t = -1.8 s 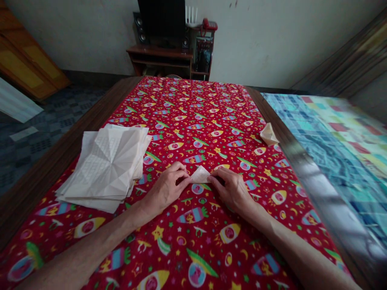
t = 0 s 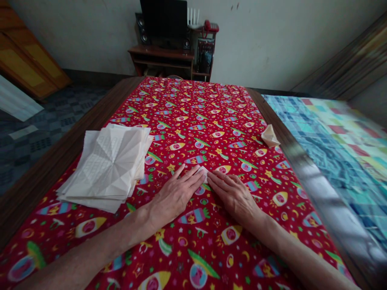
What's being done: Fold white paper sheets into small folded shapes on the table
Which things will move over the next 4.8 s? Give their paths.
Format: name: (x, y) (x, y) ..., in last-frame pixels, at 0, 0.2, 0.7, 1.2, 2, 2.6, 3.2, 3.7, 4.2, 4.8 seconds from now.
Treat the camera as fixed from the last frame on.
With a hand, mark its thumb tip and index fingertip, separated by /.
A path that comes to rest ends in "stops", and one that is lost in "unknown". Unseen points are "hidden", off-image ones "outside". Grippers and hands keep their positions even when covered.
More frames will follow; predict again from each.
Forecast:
left hand: (186, 189)/(208, 177) (183, 190)/(204, 181) (181, 186)/(197, 182) (182, 176)/(191, 161) (199, 177)/(203, 169) (200, 179)/(204, 186) (197, 179)/(198, 183) (202, 181)/(198, 178) (195, 180)/(199, 175) (202, 173)/(205, 171)
right hand: (217, 191)/(205, 181) (224, 194)/(209, 182) (226, 192)/(216, 180) (210, 180)/(205, 178) (205, 181)/(209, 179) (204, 186)/(202, 177) (205, 182)/(203, 178) (206, 182)/(204, 183) (204, 182)/(205, 180) (209, 174)/(209, 175)

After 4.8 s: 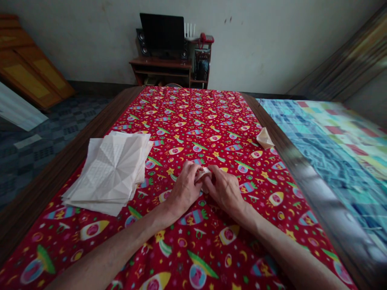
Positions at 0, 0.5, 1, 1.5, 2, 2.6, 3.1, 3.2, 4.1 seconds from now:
small folded white paper boat: (203, 173) (205, 185) stops
left hand: (200, 176)/(203, 173) (199, 184)/(207, 173) (202, 192)/(208, 185) (199, 200)/(207, 186) (198, 197)/(206, 185) (201, 189)/(204, 187) (198, 180)/(197, 186) (198, 180)/(197, 186) (198, 183)/(191, 183)
right hand: (206, 176)/(207, 177) (211, 184)/(206, 178) (216, 189)/(208, 185) (218, 194)/(208, 188) (221, 195)/(206, 189) (215, 188)/(210, 190) (212, 181)/(212, 185) stops

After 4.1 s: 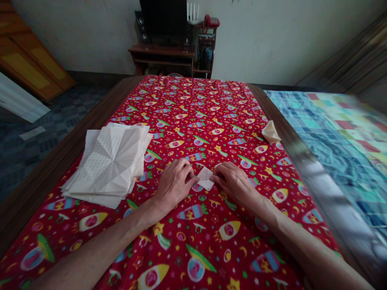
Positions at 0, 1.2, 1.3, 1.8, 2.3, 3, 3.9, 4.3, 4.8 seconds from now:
small folded white paper boat: (206, 179) (203, 172) (202, 172) (200, 174) (200, 175) (200, 175) (201, 179) (203, 175) (206, 170)
left hand: (198, 178)/(191, 178) (202, 178)/(200, 181) (200, 180)/(199, 181) (197, 172)/(191, 176) (195, 172)/(188, 173) (195, 166)/(194, 171) (197, 167)/(197, 172) (193, 162)/(193, 167) (193, 163)/(192, 167)
right hand: (211, 177)/(216, 180) (209, 179)/(207, 182) (210, 180)/(208, 183) (206, 175)/(210, 180) (207, 175)/(212, 179) (208, 177)/(211, 181) (208, 173)/(207, 180) (213, 169)/(212, 177) (220, 163)/(219, 170)

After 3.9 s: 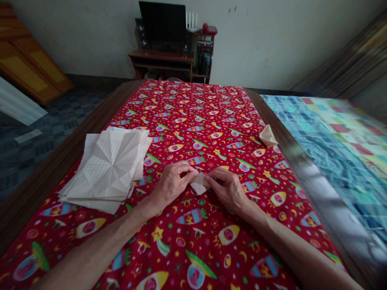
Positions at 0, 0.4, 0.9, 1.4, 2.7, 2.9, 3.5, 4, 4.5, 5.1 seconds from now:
small folded white paper boat: (200, 183) (202, 179) (205, 174) (202, 177) (204, 180) (203, 182) (201, 182) (202, 182) (200, 177) (205, 182)
left hand: (197, 171)/(196, 176) (193, 166)/(192, 171) (192, 167)/(191, 171) (183, 170)/(182, 175) (203, 200)/(207, 180) (196, 201)/(201, 182) (189, 200)/(197, 185) (195, 188)/(192, 183) (193, 178)/(194, 168) (198, 172)/(198, 175)
right hand: (207, 177)/(206, 184) (213, 173)/(211, 180) (219, 167)/(218, 174) (220, 172)/(221, 177) (210, 208)/(202, 185) (215, 209)/(209, 184) (216, 202)/(206, 186) (215, 187)/(211, 182) (216, 184)/(215, 188) (213, 181)/(211, 183)

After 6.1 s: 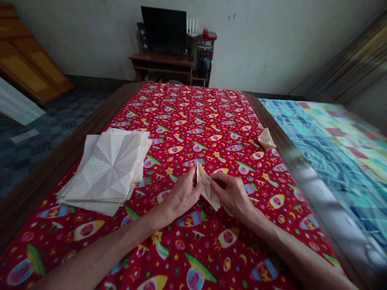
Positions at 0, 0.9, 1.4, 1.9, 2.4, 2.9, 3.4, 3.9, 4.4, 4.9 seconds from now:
small folded white paper boat: (207, 187) (208, 188) (207, 185) (210, 185) (243, 154) (270, 136) (266, 138) stops
right hand: (209, 180)/(207, 185) (208, 182)/(209, 189) (213, 182)/(208, 174) (214, 185)/(209, 184) (249, 153)/(244, 151) (280, 132)/(275, 133) (273, 137)/(268, 138) (268, 140)/(265, 143) (282, 129)/(276, 133) (244, 161)/(241, 166)

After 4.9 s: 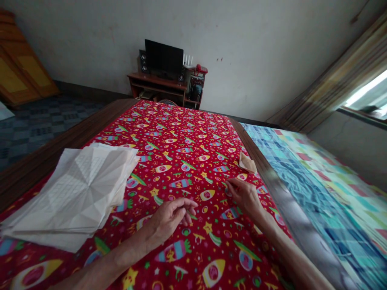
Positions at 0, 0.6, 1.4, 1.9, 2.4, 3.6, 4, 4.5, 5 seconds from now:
creased white paper sheet: (88, 186) (88, 186) (88, 186) (88, 186) (88, 186) (85, 187) (131, 187) (172, 204) (184, 217)
left hand: (192, 209)/(197, 208) (192, 209)/(196, 209) (192, 210)/(197, 210) (179, 212)/(192, 213) (90, 227)/(100, 198) (81, 215)/(86, 216) (145, 222)/(145, 226) (187, 248)/(185, 238) (159, 226)/(175, 214)
right hand: (230, 183)/(228, 187) (255, 171)/(255, 176) (252, 168)/(253, 166) (228, 185)/(233, 192) (222, 190)/(227, 196) (222, 190)/(228, 197) (216, 200)/(213, 195) (201, 223)/(192, 221) (215, 232)/(205, 231)

